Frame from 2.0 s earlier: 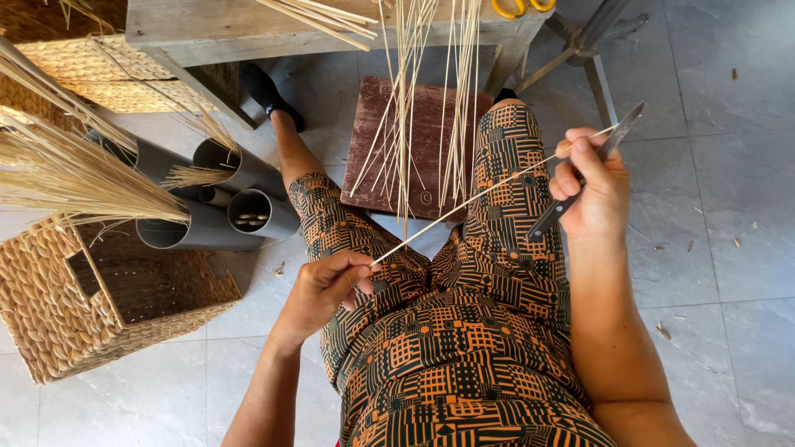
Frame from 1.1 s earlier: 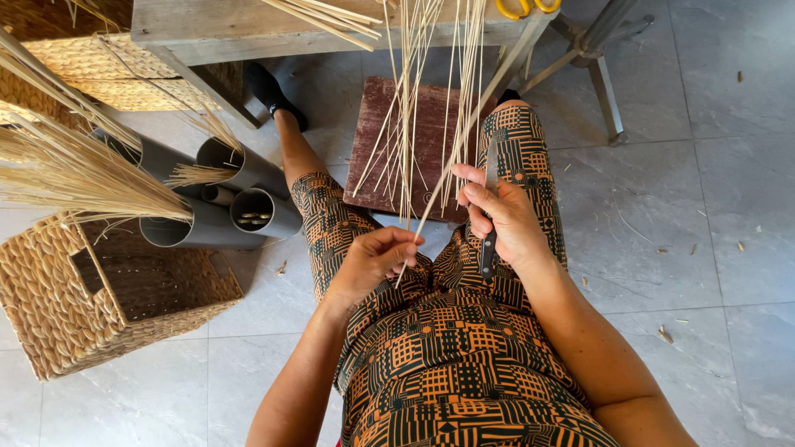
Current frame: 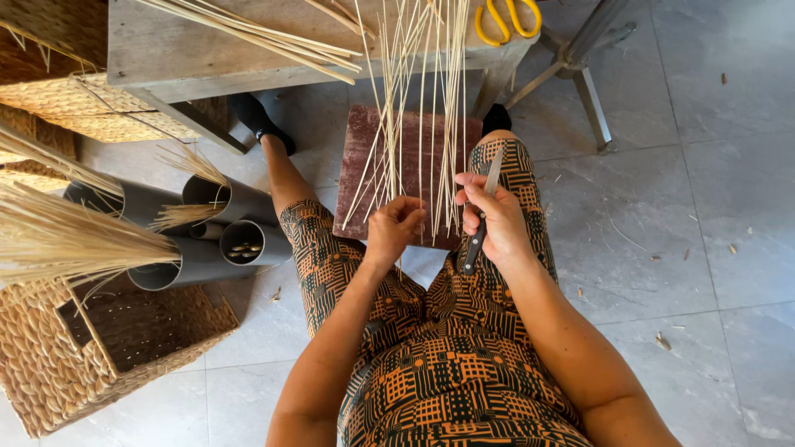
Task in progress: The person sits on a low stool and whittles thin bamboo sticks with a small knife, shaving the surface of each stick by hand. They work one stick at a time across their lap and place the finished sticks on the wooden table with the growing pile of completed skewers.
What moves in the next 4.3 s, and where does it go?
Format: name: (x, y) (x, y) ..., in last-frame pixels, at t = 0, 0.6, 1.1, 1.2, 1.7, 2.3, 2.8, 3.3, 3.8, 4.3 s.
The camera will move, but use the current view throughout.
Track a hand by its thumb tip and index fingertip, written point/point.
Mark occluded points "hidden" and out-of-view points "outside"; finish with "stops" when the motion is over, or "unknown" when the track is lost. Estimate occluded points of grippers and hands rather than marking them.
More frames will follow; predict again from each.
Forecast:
small black-handled knife: (484, 209) (490, 154) (487, 167) (470, 183) (487, 178) (489, 214) (470, 230) (447, 224) (448, 222) (478, 144)
thin bamboo stick: (421, 139) (475, 131) (441, 200) (436, 215) (429, 204) (409, 181) (411, 200) (422, 217) (424, 219) (469, 106)
left hand: (423, 210)/(423, 205) (397, 261)/(394, 257) (347, 251)/(349, 236) (364, 218)/(366, 199) (457, 134)/(456, 116) (440, 108)/(465, 69) (454, 110)/(462, 85) (425, 103)/(427, 87) (413, 95)/(414, 80) (415, 160)/(415, 140)
right hand: (472, 189)/(462, 180) (472, 135)/(469, 127) (467, 157)/(460, 151) (447, 176)/(439, 172) (483, 153)/(458, 154) (486, 195)/(475, 171) (458, 201)/(444, 180) (430, 184)/(423, 187) (428, 191)/(422, 190) (460, 98)/(460, 103)

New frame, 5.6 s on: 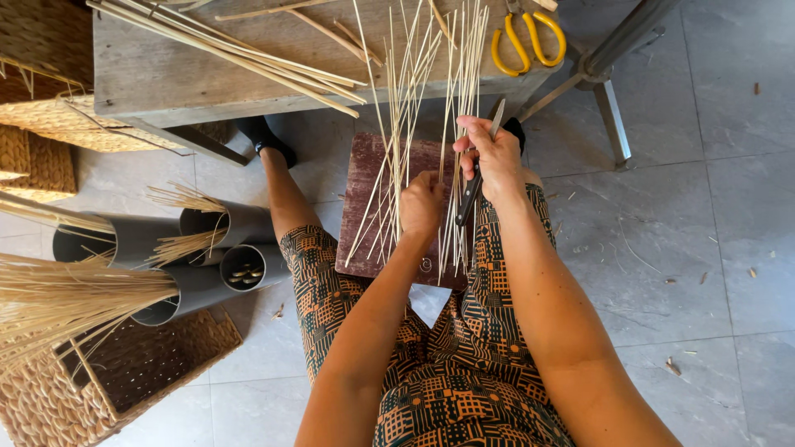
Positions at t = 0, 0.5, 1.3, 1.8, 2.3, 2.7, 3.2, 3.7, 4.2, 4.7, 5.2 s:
small black-handled knife: (479, 165) (476, 171) (448, 259) (481, 166) (466, 169) (465, 166) (477, 210) (483, 226) (486, 291) (501, 334) (453, 349)
thin bamboo stick: (445, 139) (443, 152) (382, 293) (461, 147) hidden hidden hidden hidden hidden hidden hidden
thin bamboo stick: hidden hidden hidden hidden hidden (398, 158) (404, 156) (441, 151) (505, 227) (462, 250) (496, 279)
left hand: (446, 174)/(436, 164) (444, 231)/(442, 224) (443, 200)/(444, 179) (372, 153)/(364, 134) (419, 177)/(405, 176) (415, 174)/(406, 179) (410, 169)/(414, 167) (427, 183)/(429, 174) (468, 264)/(474, 253) (424, 321)/(438, 300) (411, 338)/(415, 327)
right hand: (466, 113)/(454, 113) (455, 132)/(444, 133) (417, 248)/(408, 246) (455, 125)/(454, 128) (443, 111)/(447, 108) (446, 115)/(439, 119) (475, 150)/(451, 148) (449, 221)/(432, 219) (458, 276)/(453, 299) (500, 332)/(478, 297) (452, 346)/(432, 301)

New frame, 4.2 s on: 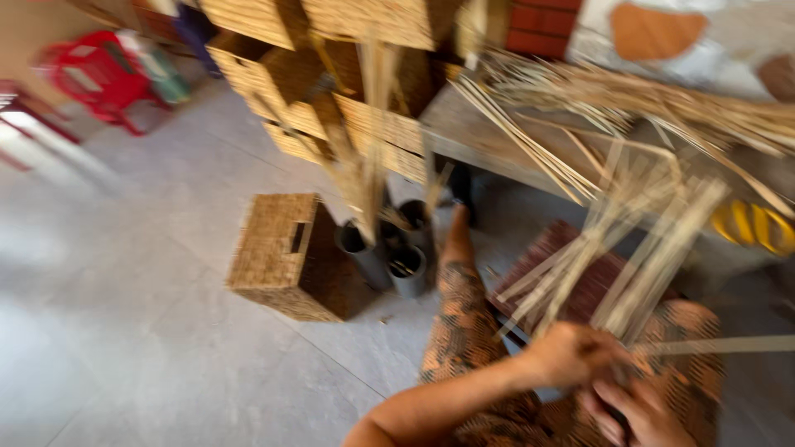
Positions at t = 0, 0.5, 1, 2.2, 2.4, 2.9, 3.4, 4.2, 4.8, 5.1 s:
small black-handled knife: (619, 404) (646, 420) (593, 398) (589, 365) (586, 365) (606, 421) (612, 416) (699, 443) outside (600, 415)
thin bamboo stick: (677, 348) (651, 317) (667, 365) (626, 326) (596, 324) (664, 374) (655, 387) (606, 398) (560, 319) (642, 365)
left hand: (620, 359)/(628, 358) (582, 354)/(601, 348) (555, 366)/(563, 361) unknown
right hand: (596, 371)/(576, 392) (648, 414)/(633, 376) (595, 393)/(592, 349) (591, 354)/(579, 324) (589, 360)/(582, 323) (600, 409)/(581, 371) (614, 413)/(598, 374) (706, 424)/(688, 388) outside (599, 411)/(589, 361)

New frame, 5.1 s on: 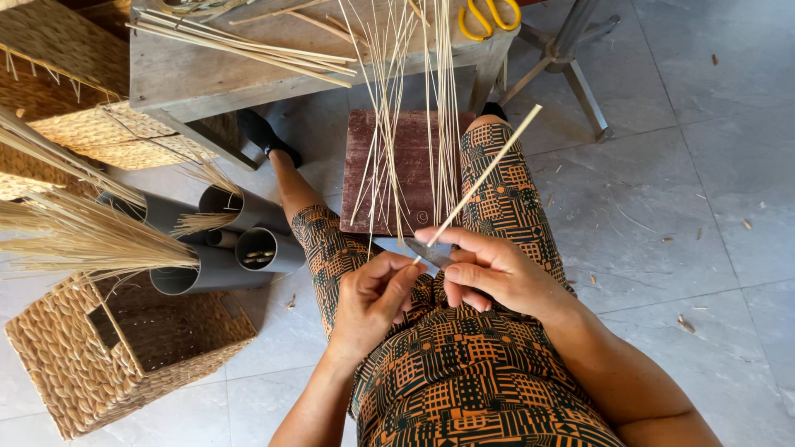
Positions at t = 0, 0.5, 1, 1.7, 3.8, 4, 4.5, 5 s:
small black-handled knife: (457, 268) (475, 250) (517, 227) (457, 268) (460, 232) (470, 207) (504, 172) (470, 242)
thin bamboo stick: (462, 205) (467, 219) (447, 246) (458, 206) (327, 205) (390, 196) (438, 186) (488, 180)
left hand: (412, 270)/(421, 273) (408, 285)/(419, 289) (390, 303)/(399, 304) (404, 272)/(410, 276) (354, 214)/(352, 212) (396, 208)/(398, 205) (406, 240)/(402, 221) (417, 258)/(423, 245)
right hand: (454, 267)/(427, 232) (464, 251)/(438, 233) (513, 215)/(490, 198) (458, 268)/(432, 229) (456, 244)/(427, 206) (461, 208)/(432, 169) (492, 174)/(473, 135) (465, 239)/(445, 201)

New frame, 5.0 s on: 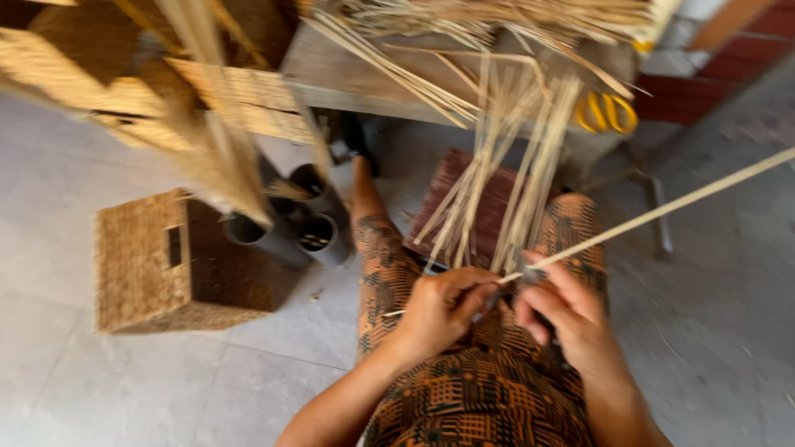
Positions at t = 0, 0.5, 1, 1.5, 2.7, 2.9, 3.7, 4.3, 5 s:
small black-handled knife: (537, 298) (543, 299) (594, 294) (668, 293) (545, 300) (572, 298) (687, 291) (517, 305) (619, 292)
thin bamboo stick: (578, 248) (570, 263) (536, 280) (495, 290) (537, 267) (526, 275) (496, 297) (568, 254) (516, 285)
left hand: (486, 293)/(494, 284) (469, 305)/(476, 301) (438, 314)/(447, 306) (408, 309)/(415, 301) (448, 304)/(454, 298) (440, 306)/(446, 302) (408, 302)/(411, 297) (480, 294)/(481, 291) (425, 314)/(433, 309)
right hand: (535, 294)/(525, 254) (544, 292)/(526, 270) (597, 280)/(579, 255) (675, 273)/(663, 243) (541, 289)/(522, 272) (568, 284)/(550, 258) (706, 270)/(694, 241) (513, 301)/(495, 277) (623, 277)/(609, 250)

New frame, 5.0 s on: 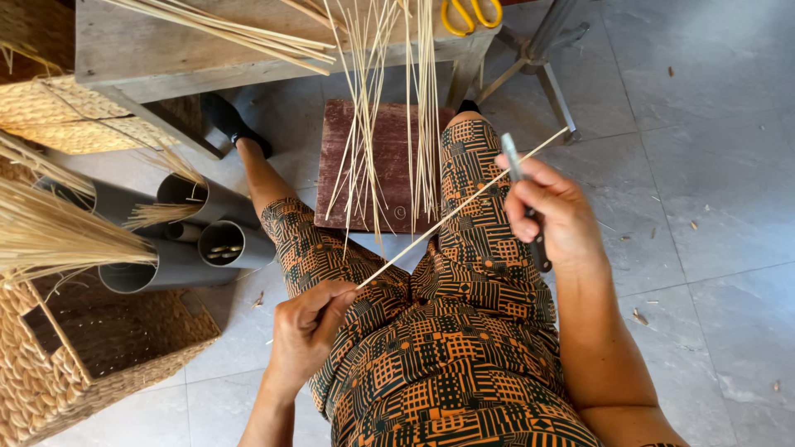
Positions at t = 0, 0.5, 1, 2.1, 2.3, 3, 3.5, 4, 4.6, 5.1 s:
small black-handled knife: (525, 202) (468, 244) (460, 237) (561, 192) (478, 239) (444, 236) (482, 224) (493, 220) (518, 223) (518, 209)
thin bamboo stick: (429, 232) (425, 200) (446, 203) (413, 214) (432, 202) (440, 207) (424, 225) (418, 236) (406, 234) (401, 244)
left hand: (348, 296)/(355, 288) (365, 269)/(372, 264) (375, 273)/(380, 267) (331, 282)/(335, 277) (351, 274)/(358, 271) (374, 269)/(373, 260) (358, 287)/(359, 279) (356, 295)/(356, 288) (331, 293)/(330, 285) (334, 302)/(336, 292)
right hand: (524, 186)/(505, 163) (463, 237)/(437, 205) (452, 226)/(430, 212) (563, 169)/(547, 137) (476, 235)/(451, 194) (439, 238)/(416, 213) (476, 211)/(453, 192) (489, 206)/(466, 187) (515, 208)/(498, 169) (514, 195)/(496, 168)

